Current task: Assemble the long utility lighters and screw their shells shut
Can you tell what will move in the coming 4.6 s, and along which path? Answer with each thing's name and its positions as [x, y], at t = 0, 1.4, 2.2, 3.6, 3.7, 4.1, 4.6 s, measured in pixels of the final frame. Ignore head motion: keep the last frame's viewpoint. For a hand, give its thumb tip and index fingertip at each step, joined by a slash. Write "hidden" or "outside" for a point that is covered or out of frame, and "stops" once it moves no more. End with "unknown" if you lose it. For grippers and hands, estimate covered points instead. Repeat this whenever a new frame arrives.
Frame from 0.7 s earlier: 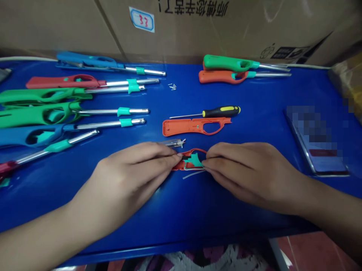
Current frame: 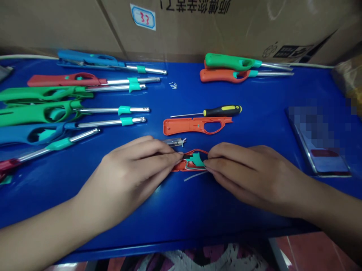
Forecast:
left hand: [175, 165]/[183, 163] [175, 168]/[180, 167] [175, 171]/[177, 167] [175, 172]/[187, 165] [177, 174]/[188, 167] [178, 172]/[187, 170] [180, 173]/[189, 169]
right hand: [214, 168]/[207, 168] [214, 167]/[204, 168] [211, 165]/[201, 167] [225, 159]/[214, 158] [221, 163]/[213, 158] [213, 165]/[206, 163] [212, 167]/[206, 165]

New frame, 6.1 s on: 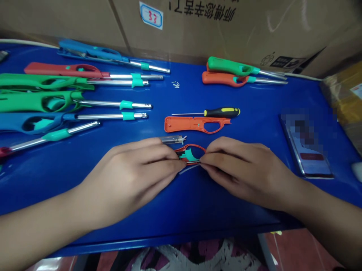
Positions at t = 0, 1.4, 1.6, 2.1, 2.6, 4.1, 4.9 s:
open orange utility lighter with teal trigger: [193, 156] [193, 155] [193, 155] [194, 154] [198, 152] [204, 148] [204, 148]
clear plastic gas tank: [172, 140] [172, 140] [172, 140] [172, 140] [168, 141] [175, 151] [179, 153]
left hand: [177, 173]/[187, 167] [175, 172]/[179, 156] [174, 169]/[175, 157] [175, 166]/[178, 156] [166, 144]/[165, 139] [174, 156]/[180, 153] [177, 160]/[184, 152]
right hand: [209, 166]/[201, 164] [206, 168]/[193, 153] [203, 172]/[191, 153] [205, 169]/[190, 151] [210, 161]/[199, 159] [213, 154]/[210, 154] [211, 155]/[205, 158]

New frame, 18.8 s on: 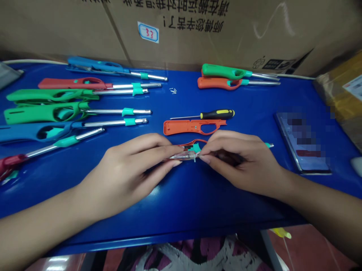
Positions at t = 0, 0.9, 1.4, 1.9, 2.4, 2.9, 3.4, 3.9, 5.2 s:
clear plastic gas tank: [182, 156] [182, 158] [183, 158] [183, 158] [181, 157] [174, 153] [171, 154] [171, 155] [169, 153]
left hand: [176, 164]/[188, 154] [176, 166]/[188, 155] [177, 164]/[189, 156] [177, 166]/[189, 156] [176, 165]/[188, 156] [175, 159]/[183, 153] [173, 159]/[176, 153] [174, 158]/[178, 155] [167, 156]/[173, 154]
right hand: [204, 157]/[200, 160] [203, 156]/[200, 162] [202, 157]/[200, 161] [201, 158]/[199, 162] [203, 157]/[199, 161] [208, 153]/[200, 154] [210, 147]/[201, 141] [211, 150]/[200, 144] [199, 176]/[183, 153]

